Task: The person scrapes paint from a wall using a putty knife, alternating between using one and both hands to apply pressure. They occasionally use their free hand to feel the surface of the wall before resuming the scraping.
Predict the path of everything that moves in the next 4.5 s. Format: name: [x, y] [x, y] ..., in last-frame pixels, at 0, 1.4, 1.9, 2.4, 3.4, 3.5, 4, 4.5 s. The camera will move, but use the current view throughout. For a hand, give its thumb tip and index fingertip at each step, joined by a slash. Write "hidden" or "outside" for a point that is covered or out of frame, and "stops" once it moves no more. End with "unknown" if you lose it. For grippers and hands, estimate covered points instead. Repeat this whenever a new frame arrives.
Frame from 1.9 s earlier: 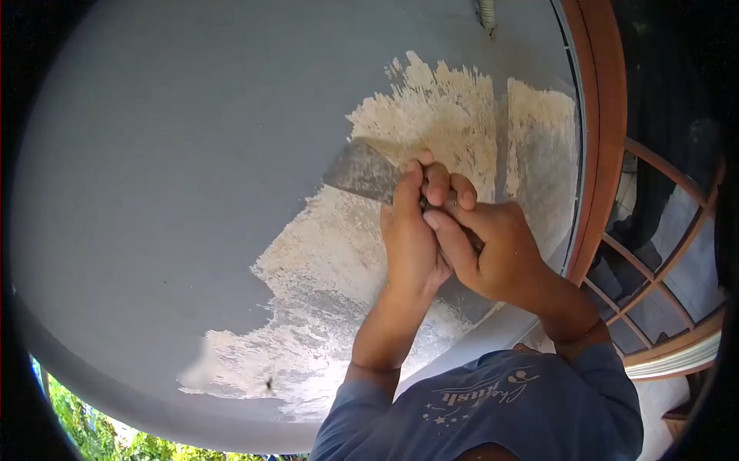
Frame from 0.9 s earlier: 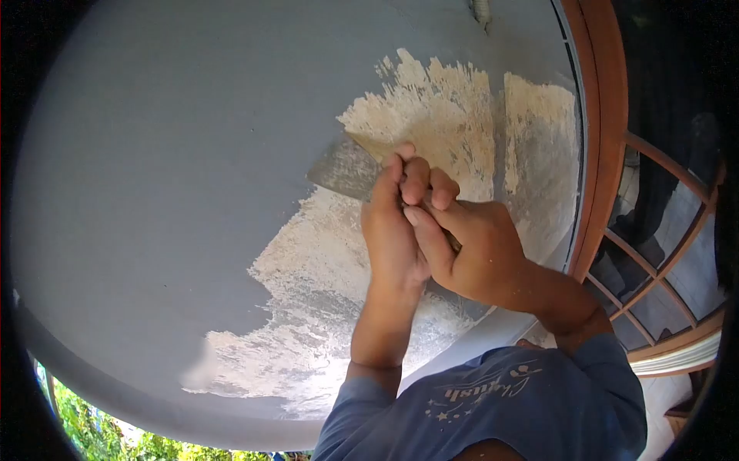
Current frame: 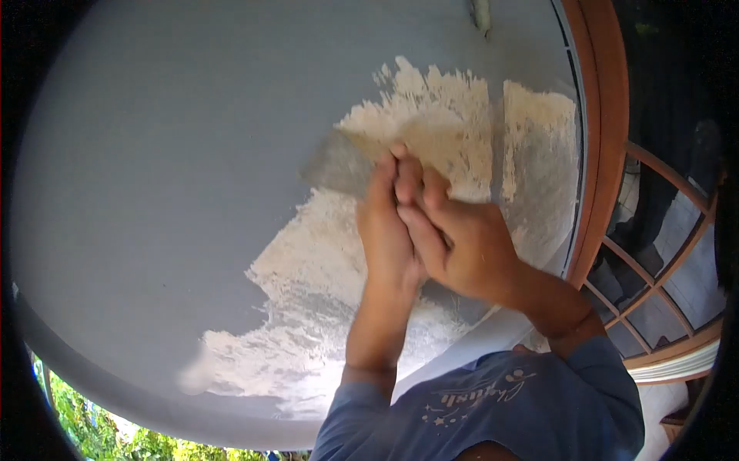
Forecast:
metal putty knife: [364, 175] [361, 187] [361, 180] [381, 176] [372, 237] [374, 213] [369, 188] [388, 214]
left hand: [393, 157]/[406, 150] [380, 160]/[403, 157] [381, 158]/[403, 152] [317, 309]/[304, 283] [308, 297]/[275, 282] stops
right hand: [410, 224]/[418, 218] [409, 230]/[417, 230] [404, 226]/[413, 209] [416, 218]/[402, 185] [398, 259]/[380, 239] [399, 234]/[384, 213] [392, 216]/[384, 190] [409, 238]/[403, 215]

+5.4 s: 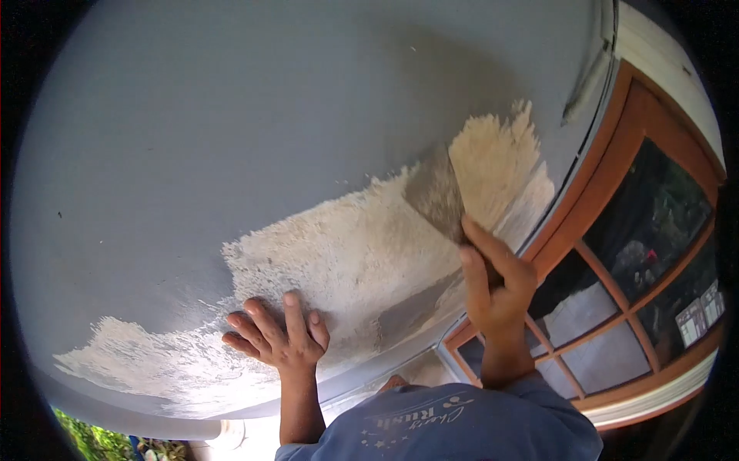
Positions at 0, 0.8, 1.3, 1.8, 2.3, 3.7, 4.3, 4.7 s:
metal putty knife: [449, 216] [478, 219] [498, 201] [508, 203] [519, 185] [527, 174] [519, 198] [522, 197]
right hand: [461, 254]/[468, 222] [482, 262]/[501, 228] [497, 239]/[514, 209] [509, 241]/[524, 212] [515, 226]/[533, 197] [528, 208]/[542, 188] [525, 232]/[536, 212] [526, 231]/[537, 210]

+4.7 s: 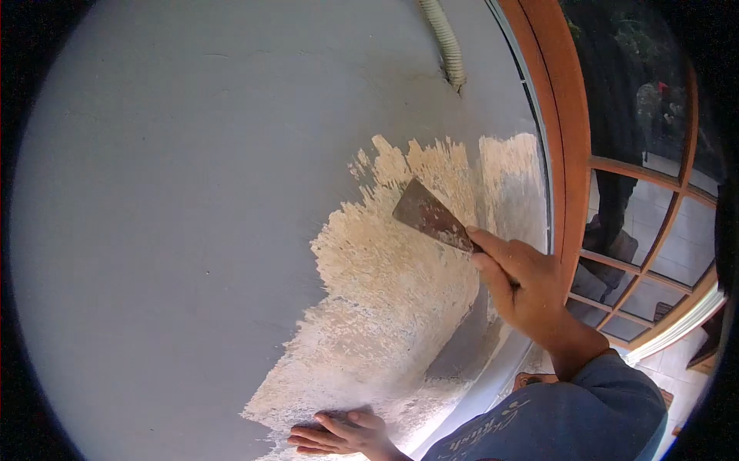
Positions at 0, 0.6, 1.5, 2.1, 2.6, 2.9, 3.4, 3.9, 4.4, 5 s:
metal putty knife: [451, 229] [452, 214] [450, 227] [454, 208] [450, 221] [446, 196] [445, 225] [442, 198] [447, 201] [437, 169]
right hand: [478, 261]/[477, 229] [481, 249]/[482, 214] [480, 258]/[480, 228] [481, 241]/[483, 207] [475, 256]/[478, 224] [474, 236]/[475, 201] [475, 262]/[476, 227] [470, 233]/[471, 198] [472, 237]/[475, 201] [466, 215]/[471, 183]

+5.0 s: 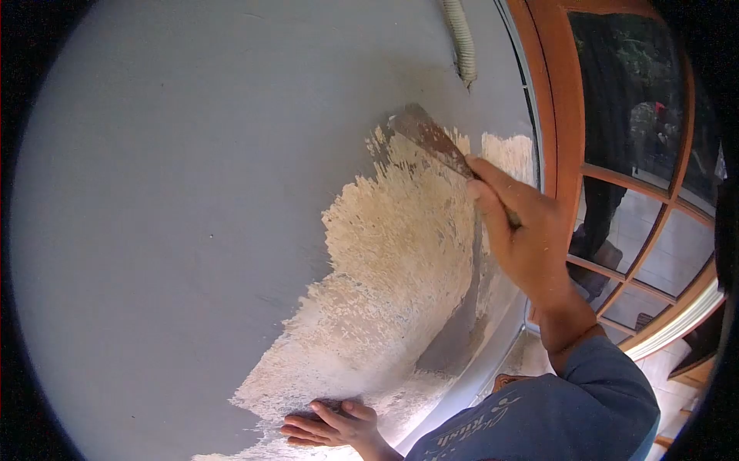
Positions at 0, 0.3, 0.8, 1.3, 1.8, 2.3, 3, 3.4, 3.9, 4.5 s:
metal putty knife: [449, 153] [457, 180] [459, 173] [450, 182] [460, 177] [449, 183] [448, 170] [434, 255] [418, 260] [409, 267]
right hand: [475, 198]/[480, 169] [481, 218]/[486, 188] [481, 206]/[486, 174] [477, 222]/[482, 191] [479, 214]/[484, 181] [471, 222]/[479, 190] [479, 213]/[479, 184] [467, 294]/[461, 258] [452, 296]/[447, 265] [442, 307]/[438, 273]

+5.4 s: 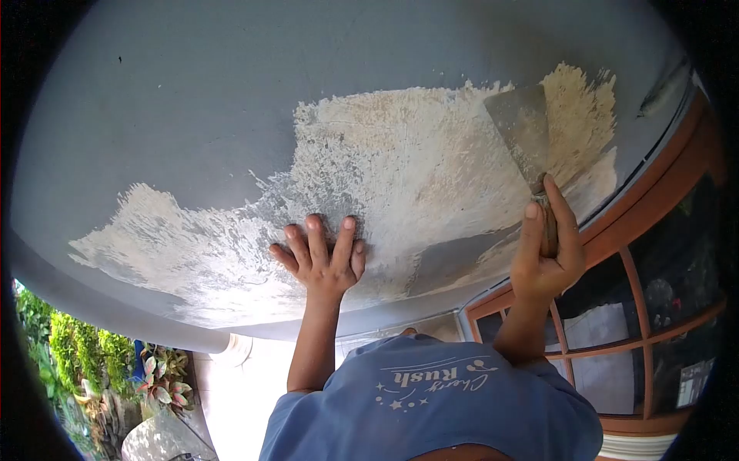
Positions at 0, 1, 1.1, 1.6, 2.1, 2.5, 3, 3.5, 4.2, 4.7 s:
metal putty knife: [531, 159] [433, 189] [434, 181] [439, 176] [447, 171] [452, 174] [450, 188] [450, 170] [444, 170] [443, 180]
left hand: [359, 247]/[346, 214] [453, 176]/[494, 227] [460, 171]/[495, 224] [475, 160]/[506, 205] [485, 151]/[513, 174] [491, 148]/[517, 172] [486, 169]/[506, 186] [487, 158]/[513, 181] [484, 159]/[507, 176] [478, 169]/[501, 177]
right hand: [528, 208]/[545, 183] [462, 295]/[485, 233] [461, 293]/[490, 238] [476, 300]/[485, 246] [467, 288]/[495, 237] [473, 291]/[496, 249] [464, 294]/[493, 250] [461, 288]/[495, 245] [461, 298]/[491, 255] [458, 293]/[489, 253]

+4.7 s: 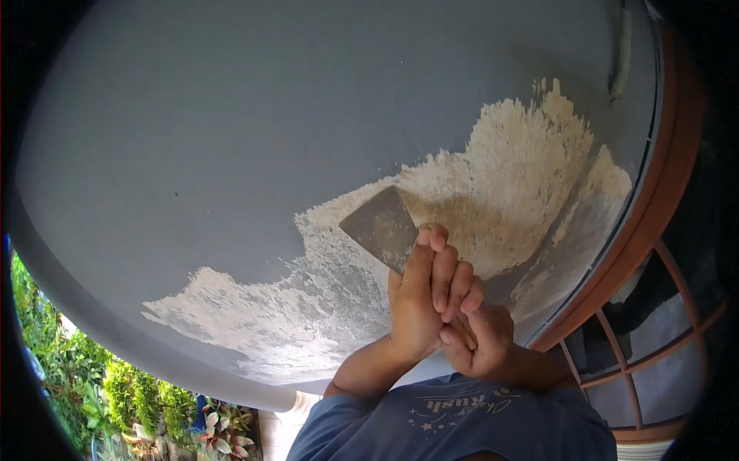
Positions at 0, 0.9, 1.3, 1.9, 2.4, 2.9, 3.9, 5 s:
metal putty knife: [397, 247] [389, 227] [392, 238] [399, 239] [401, 230] [417, 247] [422, 200] [441, 224]
left hand: [423, 231]/[441, 233] [418, 209]/[438, 207] [422, 226]/[442, 224] [429, 223]/[449, 222] [432, 215]/[455, 213] [443, 232]/[465, 235] [450, 187]/[475, 197] [463, 207]/[490, 219]
right hand: [434, 329]/[449, 294] [431, 324]/[450, 279] [432, 330]/[448, 286] [435, 333]/[454, 295] [438, 325]/[456, 282] [443, 333]/[464, 292] [452, 300]/[473, 248] [475, 300]/[488, 282]

